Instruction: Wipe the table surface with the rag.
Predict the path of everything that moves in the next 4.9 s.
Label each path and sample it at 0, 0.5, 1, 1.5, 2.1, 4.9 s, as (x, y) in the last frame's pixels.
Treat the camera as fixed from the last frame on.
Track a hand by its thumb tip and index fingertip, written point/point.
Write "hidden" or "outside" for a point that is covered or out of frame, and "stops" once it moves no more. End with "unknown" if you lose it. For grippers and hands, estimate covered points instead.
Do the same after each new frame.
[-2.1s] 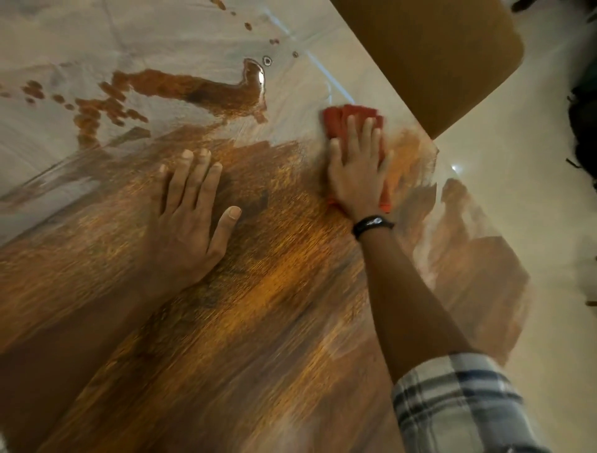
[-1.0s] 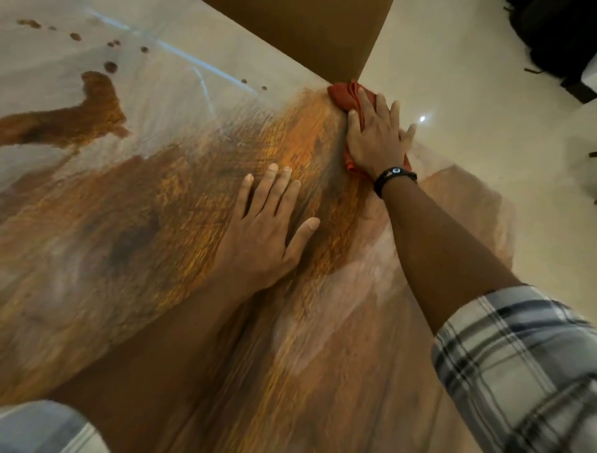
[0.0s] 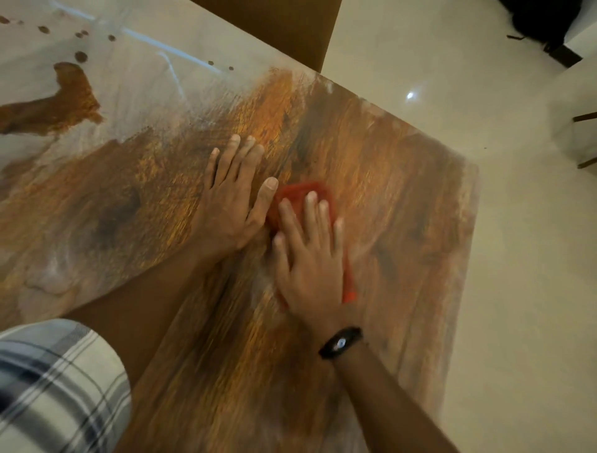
red folded rag: (311, 238) (309, 233) (114, 105) (25, 231) (110, 143) hidden
left hand: (270, 177)/(260, 145) (181, 193)/(183, 163) outside outside outside unknown
right hand: (282, 238)/(289, 204) (286, 222)/(300, 193) (78, 102)/(77, 67) outside (78, 146)/(79, 111) unknown

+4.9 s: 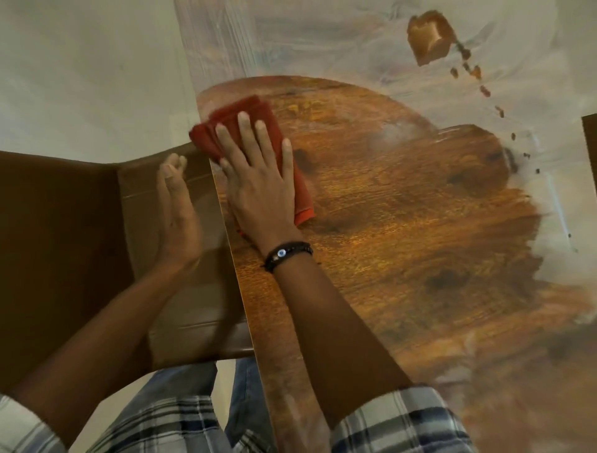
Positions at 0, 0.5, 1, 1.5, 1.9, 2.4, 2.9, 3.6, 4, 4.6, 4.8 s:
red folded rag: hidden hidden (421, 373) (411, 411) (548, 271) (521, 190) (578, 163) (572, 186) (590, 247) (589, 319) outside

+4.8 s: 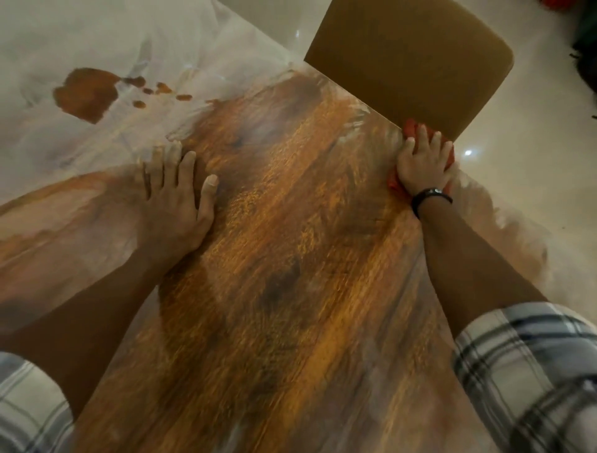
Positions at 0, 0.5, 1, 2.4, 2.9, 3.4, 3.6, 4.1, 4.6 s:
red folded rag: (420, 157) (324, 152) (360, 121) outside outside (49, 421) (240, 375) outside outside
left hand: (210, 177)/(190, 153) (201, 175)/(183, 149) (205, 174)/(182, 144) unknown
right hand: (412, 140)/(424, 128) (306, 143)/(317, 119) (346, 104)/(356, 89) outside unknown

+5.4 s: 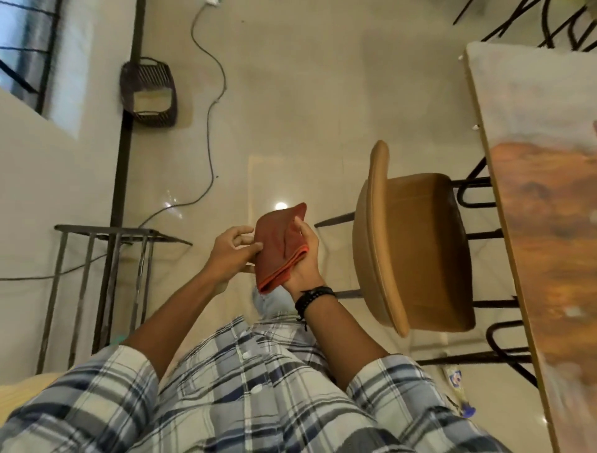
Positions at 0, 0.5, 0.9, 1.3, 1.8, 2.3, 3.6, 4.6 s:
red folded rag: (280, 248) (311, 138) (348, 77) (384, 51) (452, 75) (506, 91) outside outside
left hand: (261, 246)/(253, 232) (304, 103)/(304, 108) (343, 58)/(348, 53) (393, 21)/(394, 29) (461, 54)/(468, 60) (517, 72)/(527, 74) outside outside
right hand: (291, 221)/(267, 226) (316, 127)/(317, 128) (359, 74)/(359, 76) (394, 57)/(400, 59) (461, 90)/(466, 88) (518, 97)/(525, 103) outside outside

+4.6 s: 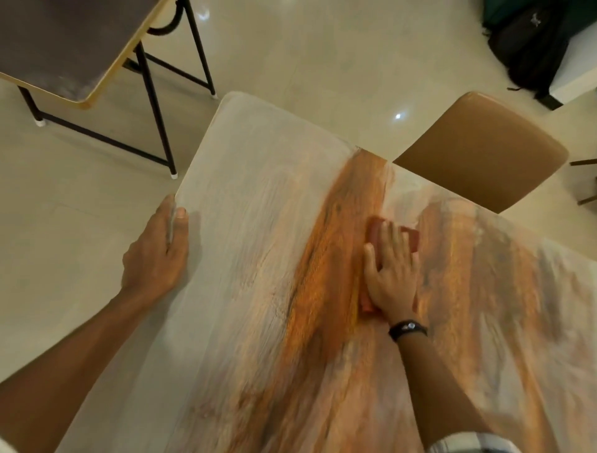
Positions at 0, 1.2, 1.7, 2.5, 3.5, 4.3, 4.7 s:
red folded rag: (389, 262) (414, 197) (347, 172) (251, 202) (324, 181) (199, 306) (245, 242)
left hand: (180, 210)/(171, 192) (176, 209)/(178, 191) (175, 210)/(171, 194) (162, 209)/(170, 197) (156, 207)/(171, 195) (128, 251)/(156, 268) (64, 346)/(114, 337)
right hand: (369, 248)/(385, 224) (412, 182)/(423, 171) (324, 151)/(340, 134) (222, 192)/(234, 158) (299, 163)/(319, 142) (184, 318)/(186, 289) (210, 246)/(214, 207)

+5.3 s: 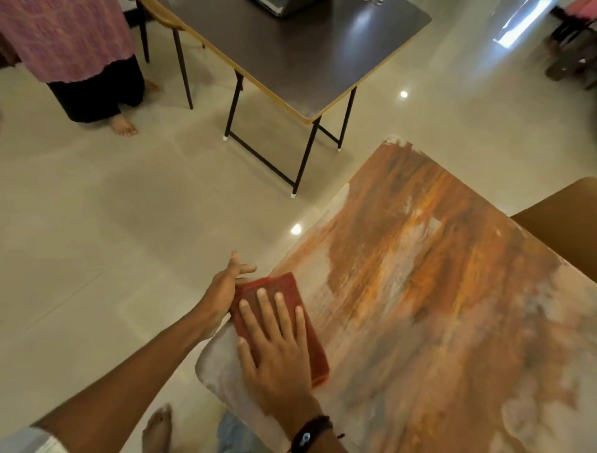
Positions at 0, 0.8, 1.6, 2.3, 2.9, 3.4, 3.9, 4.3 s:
red folded rag: (277, 330) (355, 206) (324, 425) (253, 365) outside (247, 343) (377, 339) (387, 303)
left hand: (234, 250)/(261, 268) (219, 262)/(250, 289) (192, 328)/(210, 330) (170, 326)/(195, 325) (195, 324)/(223, 341) (152, 303)/(186, 301) (247, 280)/(259, 289) (300, 249)/(298, 265)
right hand: (244, 337)/(247, 298) (334, 195)/(345, 177) (300, 405)/(325, 370) (227, 355)/(252, 322) (299, 427)/(333, 400) (218, 335)/(236, 301) (352, 323)/(374, 300) (365, 293)/(375, 269)

